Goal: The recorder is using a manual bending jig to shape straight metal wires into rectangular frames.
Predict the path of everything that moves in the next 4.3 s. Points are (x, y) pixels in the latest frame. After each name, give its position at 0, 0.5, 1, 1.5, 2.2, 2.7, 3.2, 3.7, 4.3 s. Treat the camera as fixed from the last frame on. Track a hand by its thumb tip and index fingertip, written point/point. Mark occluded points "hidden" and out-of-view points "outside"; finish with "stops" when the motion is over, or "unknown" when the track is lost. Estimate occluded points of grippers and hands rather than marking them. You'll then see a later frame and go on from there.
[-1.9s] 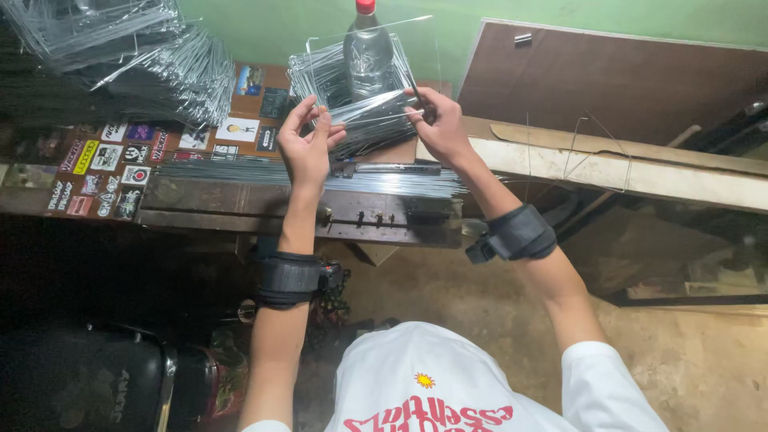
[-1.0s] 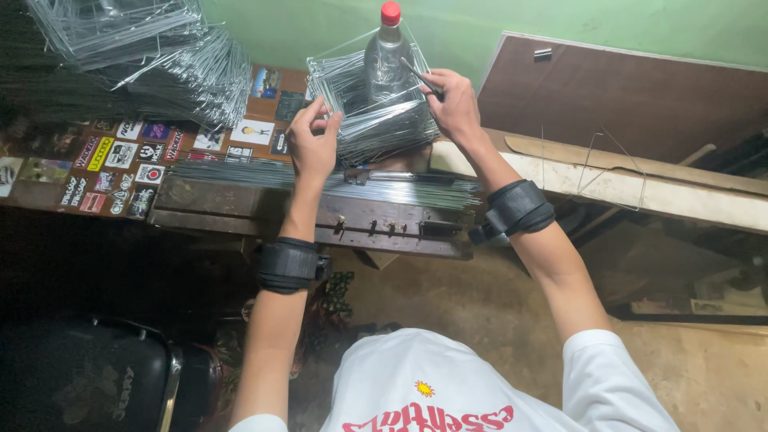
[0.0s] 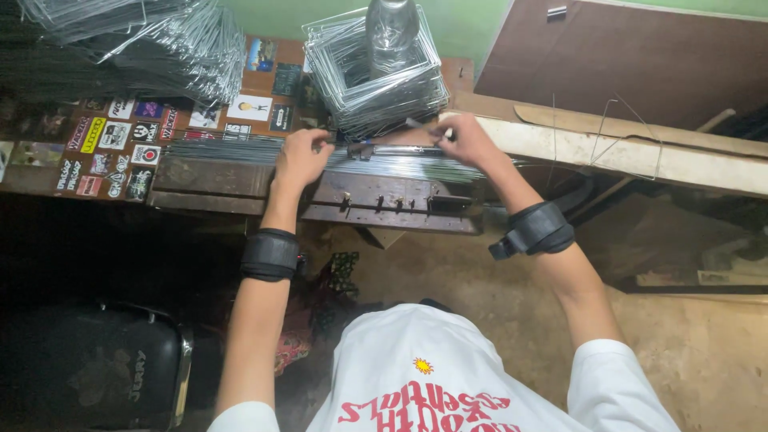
metal bending tool with dark handle: (432, 132) (435, 158) (437, 161) (450, 155) (513, 176) (516, 201) (549, 215) (545, 216) (536, 219)
thin steel wire: hidden hidden hidden hidden (421, 170) (447, 196) (482, 207) (481, 208) (473, 210)
left hand: (331, 146)/(326, 134) (338, 170)/(339, 160) (340, 168)/(339, 161) (345, 163)/(342, 158) (365, 170)/(364, 167) (394, 195)/(392, 194) (393, 201)/(391, 200) (388, 202)/(376, 199) (380, 206)/(364, 194)
right hand: (437, 139)/(432, 132) (442, 172)/(438, 160) (448, 177)/(436, 164) (463, 170)/(451, 155) (518, 186)/(510, 169) (521, 208)/(518, 196) (551, 216)/(549, 208) (549, 221)/(547, 209) (541, 224)/(537, 213)

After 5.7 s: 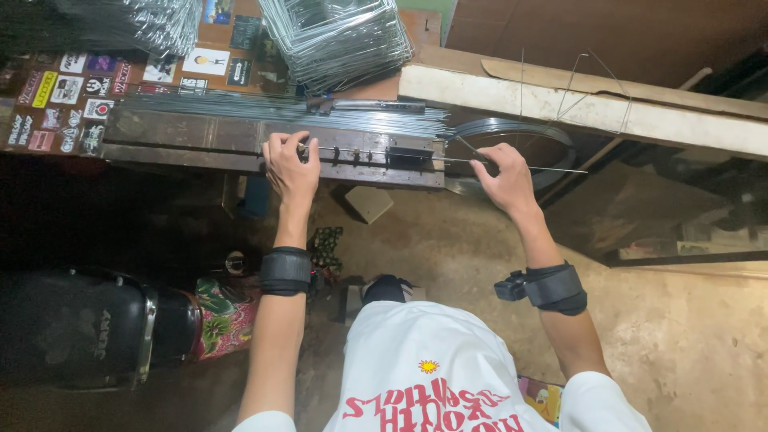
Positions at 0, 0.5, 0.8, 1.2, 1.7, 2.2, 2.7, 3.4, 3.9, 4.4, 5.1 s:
metal bending tool with dark handle: (479, 156) (473, 149) (469, 153) (457, 146) (449, 140) (445, 137) (449, 138) (459, 143) (463, 152) (465, 157) (463, 160)
left hand: (315, 142)/(307, 137) (313, 142)/(308, 138) (315, 142)/(309, 138) (316, 142)/(310, 138) (316, 141)/(311, 138) (316, 144)/(313, 138) (317, 143)/(314, 140) (319, 144)/(316, 138) (319, 145)/(309, 122) (320, 145)/(307, 121) (323, 149)/(299, 116)
right hand: (474, 163)/(479, 152) (490, 165)/(474, 145) (469, 155)/(477, 152) (465, 145)/(473, 139) (458, 135)/(459, 123) (450, 136)/(450, 123) (453, 139)/(456, 125) (460, 144)/(470, 142) (466, 151)/(473, 141) (468, 155)/(478, 159) (467, 160)/(477, 159)

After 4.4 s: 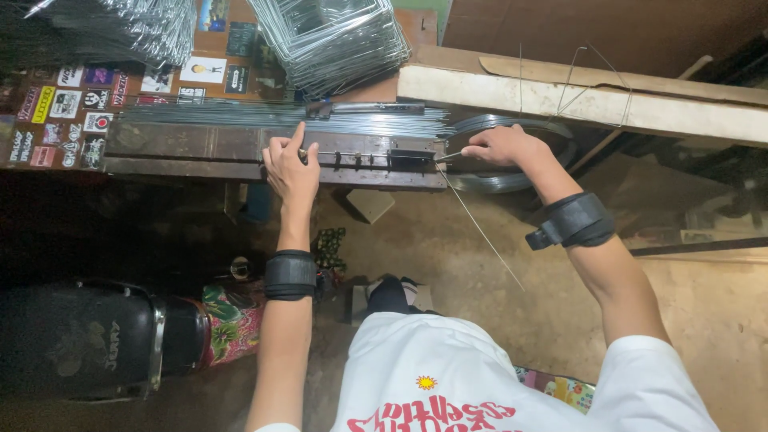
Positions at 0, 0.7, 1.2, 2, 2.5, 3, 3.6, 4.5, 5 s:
metal bending tool with dark handle: (461, 154) (459, 157) (460, 160) (456, 167) (455, 171) (454, 173) (455, 174) (456, 172) (459, 178)
right hand: (464, 152)/(474, 155) (463, 157)/(473, 156) (462, 158)/(472, 158) (460, 167)/(468, 169) (458, 172)/(467, 178) (458, 174)/(465, 179) (458, 175)/(466, 186) (459, 172)/(468, 179) (461, 182)/(468, 181)

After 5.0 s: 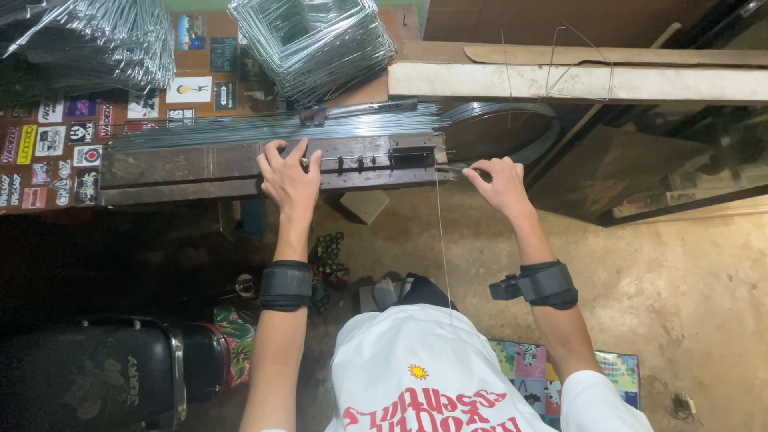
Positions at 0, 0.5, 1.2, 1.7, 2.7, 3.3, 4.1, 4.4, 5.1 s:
metal bending tool with dark handle: (463, 170) (461, 176) (448, 164) (455, 164) (394, 175) (391, 177) (429, 160) (434, 154) (449, 149)
thin steel wire: (428, 154) (430, 155) (427, 156) (434, 153) (378, 155) (377, 154) (374, 159) stops
left hand: (319, 154)/(304, 142) (321, 155)/(306, 141) (326, 156)/(320, 161) (332, 154)/(329, 156) (365, 165)/(362, 153) (374, 165)/(371, 151) (369, 168)/(366, 158) (370, 162)/(368, 155) (364, 160)/(370, 155)
right hand: (466, 173)/(473, 171) (450, 182)/(453, 182) (430, 173)/(432, 174) (437, 166)/(442, 173) (411, 158)/(397, 150) (406, 159)/(393, 149) (449, 158)/(438, 136) (456, 153)/(444, 136) (464, 145)/(457, 132)

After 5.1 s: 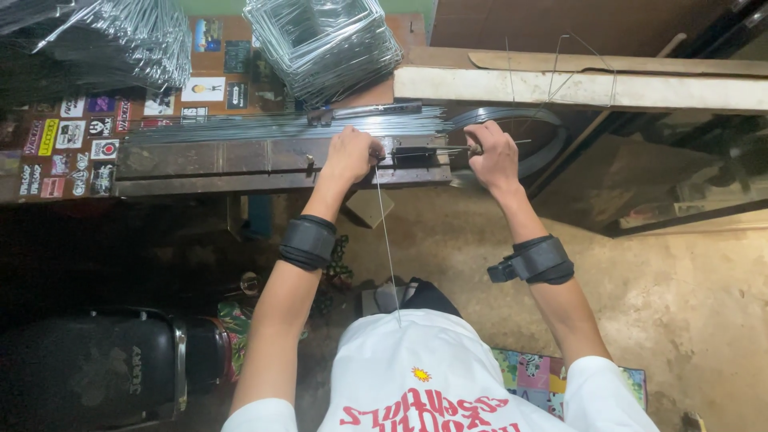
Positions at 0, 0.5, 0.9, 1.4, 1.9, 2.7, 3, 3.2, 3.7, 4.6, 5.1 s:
metal bending tool with dark handle: (458, 148) (476, 153) (476, 154) (466, 133) (460, 130) (451, 125) (450, 124) (452, 121) (454, 128) (463, 133) (466, 138)
right hand: (474, 144)/(467, 131) (478, 150)/(482, 143) (471, 164)/(489, 148) (461, 147)/(484, 124) (460, 139)/(472, 112) (453, 140)/(458, 110) (454, 139)/(458, 111) (454, 138)/(462, 112) (457, 141)/(469, 117) (461, 142)/(487, 127) (460, 146)/(492, 142)

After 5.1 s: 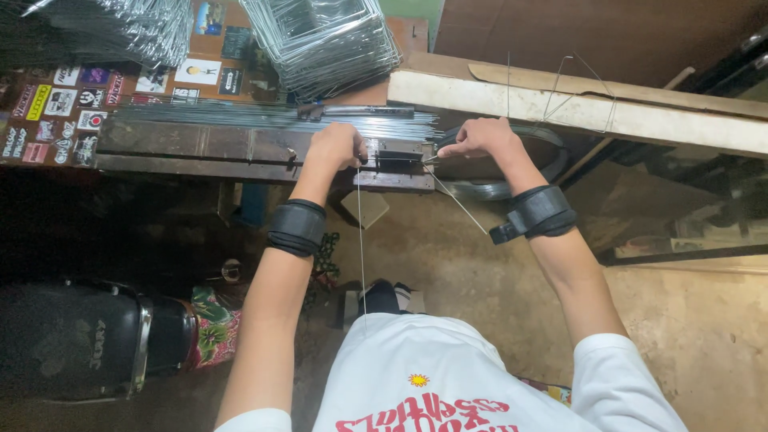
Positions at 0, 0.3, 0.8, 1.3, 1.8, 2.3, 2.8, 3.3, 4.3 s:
metal bending tool with dark handle: (446, 150) (447, 155) (447, 163) (448, 167) (448, 166) (448, 162) (449, 160) (454, 166) (447, 174)
right hand: (439, 157)/(473, 156) (441, 159)/(465, 158) (440, 163)/(460, 162) (441, 164)/(465, 175) (443, 164)/(465, 176) (441, 162)/(463, 160) (443, 160)/(465, 160) (447, 165)/(476, 176) (443, 171)/(469, 186)

